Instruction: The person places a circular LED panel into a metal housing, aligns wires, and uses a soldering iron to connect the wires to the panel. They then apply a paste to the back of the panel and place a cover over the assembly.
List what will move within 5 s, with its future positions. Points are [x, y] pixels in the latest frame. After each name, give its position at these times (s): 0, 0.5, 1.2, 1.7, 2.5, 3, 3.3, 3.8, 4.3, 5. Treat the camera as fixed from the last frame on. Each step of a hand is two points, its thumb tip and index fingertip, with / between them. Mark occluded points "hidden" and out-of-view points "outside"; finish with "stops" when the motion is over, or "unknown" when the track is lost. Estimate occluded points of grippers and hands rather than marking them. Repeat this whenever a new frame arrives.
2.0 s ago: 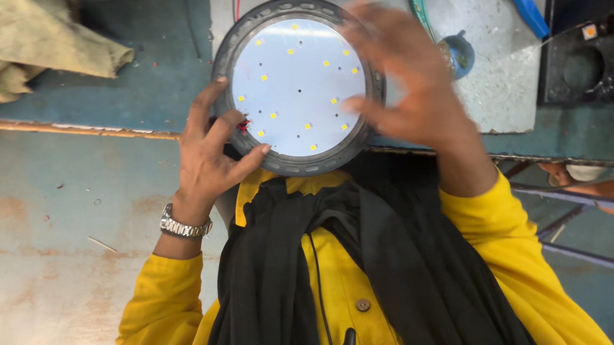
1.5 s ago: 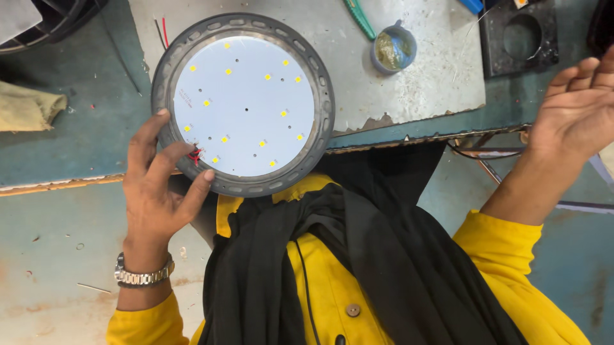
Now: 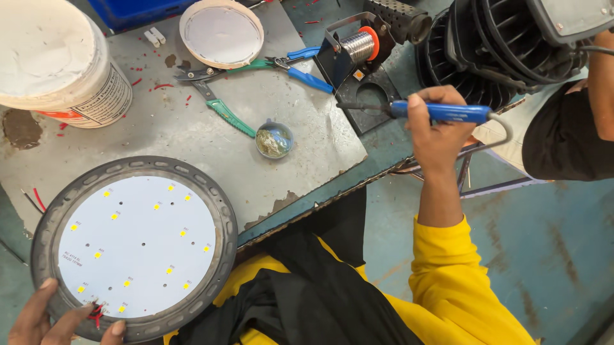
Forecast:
round LED panel in metal housing: [135, 247] [136, 249] [137, 248] [139, 247] [141, 247] [141, 247] [142, 246] [145, 241] [150, 224] [159, 223]
blue soldering iron: [422, 111] [401, 128] [396, 124] [396, 118] [401, 118] [398, 114] [399, 114] [410, 109] [434, 72] [341, 89]
left hand: [115, 313]/[82, 303] [117, 316]/[85, 307] [121, 319]/[88, 308] [123, 319]/[90, 308] [124, 318]/[91, 309] [127, 319]/[91, 307] [127, 319]/[94, 306] [130, 314]/[97, 302] [131, 298]/[99, 291] [136, 283]/[110, 281]
right hand: [416, 97]/[420, 102] [389, 119]/[396, 118] [384, 115]/[390, 113] [384, 110]/[389, 109] [390, 109]/[397, 108] [389, 106]/[394, 104] [389, 105]/[396, 104] [403, 99]/[408, 100] [471, 77]/[450, 80] [374, 71]/[350, 95]

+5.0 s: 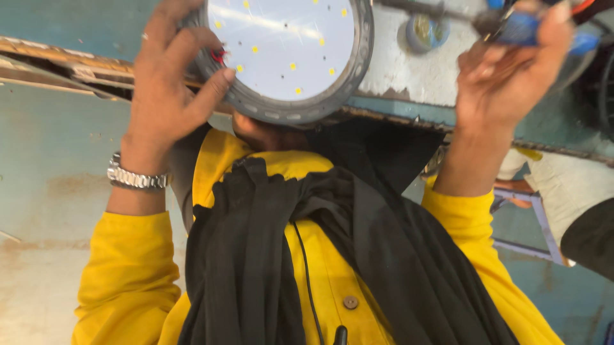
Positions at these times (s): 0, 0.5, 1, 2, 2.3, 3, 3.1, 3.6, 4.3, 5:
round LED panel in metal housing: [280, 34] [279, 22] [277, 4] outside outside outside outside outside outside [278, 7]
blue soldering iron: [508, 27] [461, 32] [424, 18] [382, 22] [385, 21] [374, 20] [374, 20] [376, 24] [388, 19] [484, 46]
left hand: [228, 75]/[213, 54] [241, 76]/[228, 51] [249, 72]/[235, 46] [249, 71]/[233, 41] [246, 70]/[230, 42] [245, 69]/[231, 37] [246, 69]/[232, 37] [250, 72]/[235, 39] [248, 72]/[232, 43] [234, 84]/[222, 51]
right hand: [559, 26]/[514, 38] [501, 16]/[473, 23] outside/[438, 13] [401, 5]/[392, 15] [405, 2]/[397, 11] [391, 0]/[380, 11] outside/[380, 10] [389, 5]/[384, 15] outside/[400, 11] [522, 53]/[522, 32]

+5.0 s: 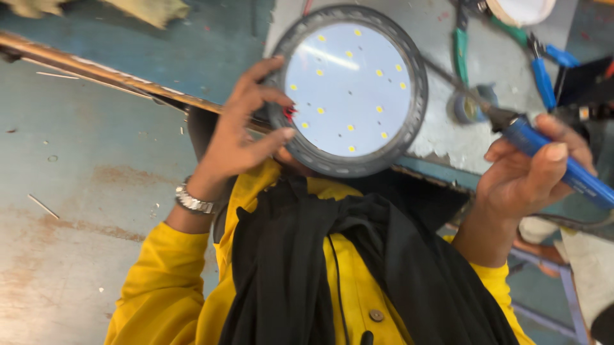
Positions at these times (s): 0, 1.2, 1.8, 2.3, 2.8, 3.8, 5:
round LED panel in metal housing: [346, 90] [370, 84] stops
blue soldering iron: [526, 137] [612, 296] [595, 291] [600, 287] [596, 261] [578, 250] [530, 86]
right hand: [563, 154]/[565, 132] [613, 315]/[584, 282] [602, 317]/[607, 297] [605, 310]/[580, 281] [612, 289]/[610, 266] [601, 284]/[594, 256] [572, 206]/[529, 177]

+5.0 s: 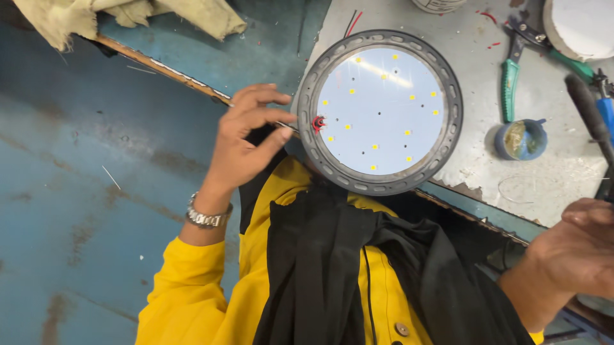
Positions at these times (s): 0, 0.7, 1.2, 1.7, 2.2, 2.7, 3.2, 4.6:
round LED panel in metal housing: [380, 112] [375, 110] [371, 116] [378, 123] [387, 111] [395, 99] [387, 83] [372, 72]
blue soldering iron: [597, 129] [586, 187] outside [599, 174] [583, 152] [577, 128] [508, 96] [413, 86]
small blue cup of flux paste: [521, 140] [521, 140] [521, 140] [521, 140] [521, 140] [519, 136] [421, 126] [355, 100]
left hand: [291, 131]/[292, 119] [316, 138]/[306, 137] [311, 135]/[299, 138] [315, 117]/[309, 118] [333, 125]/[326, 125] [329, 129]/[326, 127] [336, 128]/[333, 120] [337, 121]/[329, 115]
right hand: outside/[584, 231] outside/[597, 199] outside [547, 163]/[605, 150] [493, 160]/[570, 141] [482, 150]/[559, 127] [401, 151]/[471, 124] [357, 132]/[374, 106]

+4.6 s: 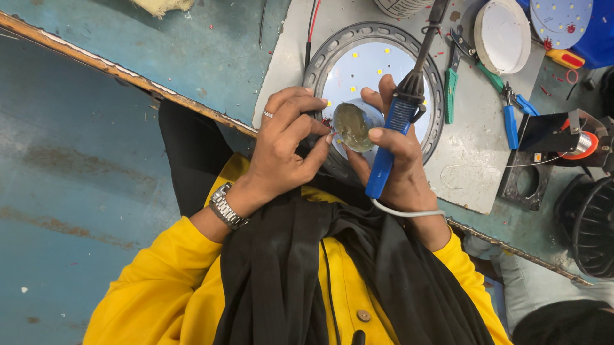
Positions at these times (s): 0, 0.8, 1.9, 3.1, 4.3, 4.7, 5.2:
round LED panel in metal housing: [373, 101] [375, 102] [377, 109] [376, 115] [343, 112] [329, 107] [329, 105]
blue soldering iron: [402, 113] [406, 118] [503, 134] [517, 150] [521, 266] [506, 257] [503, 252]
small blue cup of flux paste: [357, 126] [362, 133] [454, 119] [462, 131] stops
left hand: [326, 137]/[320, 132] [326, 137]/[321, 133] [325, 136]/[320, 134] [314, 138]/[307, 138] [288, 142]/[281, 146] [275, 141]/[262, 149] [273, 145]/[262, 149]
right hand: [342, 147]/[375, 132] [345, 153]/[378, 139] [421, 132]/[494, 126] [447, 148]/[518, 142] [535, 283]/[538, 266] [528, 262]/[514, 253] [526, 256]/[512, 249]

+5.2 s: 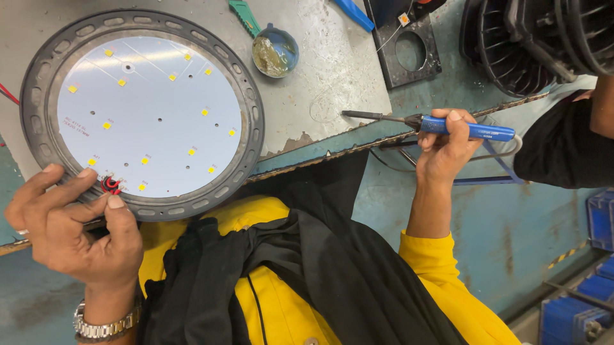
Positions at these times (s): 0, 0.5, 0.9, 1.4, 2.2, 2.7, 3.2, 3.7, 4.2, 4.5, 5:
round LED panel in metal housing: [145, 116] [149, 114] [155, 112] [169, 96] [171, 95] [171, 94] [171, 95] [172, 94] [171, 96] [175, 95] [176, 93]
blue soldering iron: [434, 126] [433, 123] [441, 111] [402, 56] [312, 91] [277, 101] [274, 111] [284, 100] [287, 96] [289, 98] [281, 95]
left hand: [113, 202]/[108, 213] [120, 200]/[112, 209] [129, 189]/[120, 202] [146, 166]/[134, 175] [147, 168]/[135, 176] [147, 168]/[135, 176] [149, 167]/[136, 176] [149, 167]/[136, 175] [146, 171]/[136, 178] [148, 173]/[133, 170] [151, 169]/[131, 163]
right hand: [455, 116]/[440, 117] [455, 114]/[440, 116] [466, 96]/[451, 101] [430, 38]/[414, 58] [334, 68]/[322, 87] [291, 84]/[282, 92] [281, 96]/[285, 102] [299, 83]/[294, 92] [305, 79]/[297, 88] [304, 81]/[297, 90] [298, 79]/[290, 88]

